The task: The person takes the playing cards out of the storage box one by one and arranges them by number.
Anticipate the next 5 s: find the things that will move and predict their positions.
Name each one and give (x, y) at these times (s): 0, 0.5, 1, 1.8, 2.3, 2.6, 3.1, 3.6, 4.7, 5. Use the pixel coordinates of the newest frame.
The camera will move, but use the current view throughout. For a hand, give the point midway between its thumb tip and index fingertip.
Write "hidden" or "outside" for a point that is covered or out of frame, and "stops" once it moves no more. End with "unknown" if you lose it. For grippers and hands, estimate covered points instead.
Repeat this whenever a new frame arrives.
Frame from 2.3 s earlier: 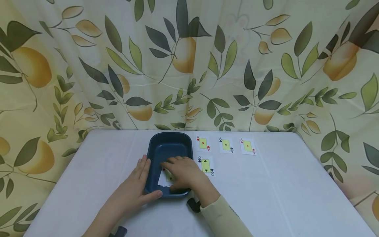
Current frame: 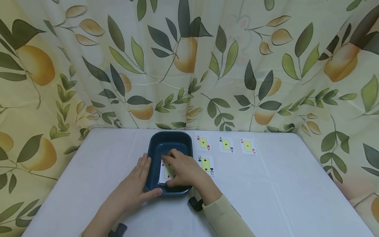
two of diamonds playing card: (169, 171) (171, 167) (193, 163) (222, 160) (229, 161) (232, 162) (231, 166) stops
right hand: (170, 170) (173, 166) (194, 161) (222, 159) (231, 160) (233, 161) (232, 165) (231, 165) (178, 168) (174, 173)

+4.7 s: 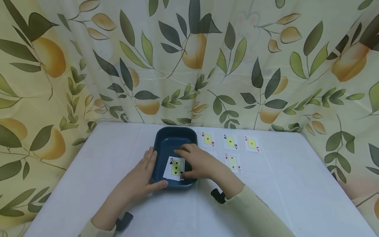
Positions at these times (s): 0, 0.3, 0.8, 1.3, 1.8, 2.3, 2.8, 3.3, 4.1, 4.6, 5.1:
three of spades playing card: (176, 169) (176, 169) (175, 171) (174, 171) (173, 168) (174, 163) (188, 152) (192, 152) (215, 164) (215, 178) (214, 188)
right hand: (184, 163) (179, 167) (177, 172) (176, 170) (174, 166) (177, 159) (190, 150) (195, 149) (216, 163) (217, 177) (217, 191)

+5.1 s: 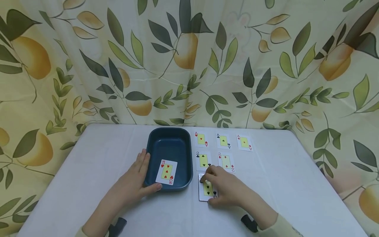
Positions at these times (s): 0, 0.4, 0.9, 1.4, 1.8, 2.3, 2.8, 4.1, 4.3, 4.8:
right hand: (211, 191) (210, 191) (209, 190) (190, 171) (176, 172) (167, 177) (169, 178) (171, 176) (169, 177) (163, 169)

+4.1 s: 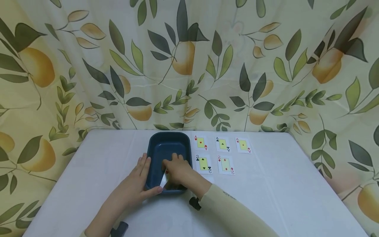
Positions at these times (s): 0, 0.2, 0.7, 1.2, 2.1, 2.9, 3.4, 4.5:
three of hearts playing card: (168, 179) (167, 179) (163, 172) (161, 170) (189, 163) (209, 173) (220, 178) (230, 187)
right hand: (171, 179) (169, 180) (163, 172) (161, 168) (189, 163) (208, 172) (219, 178) (230, 185)

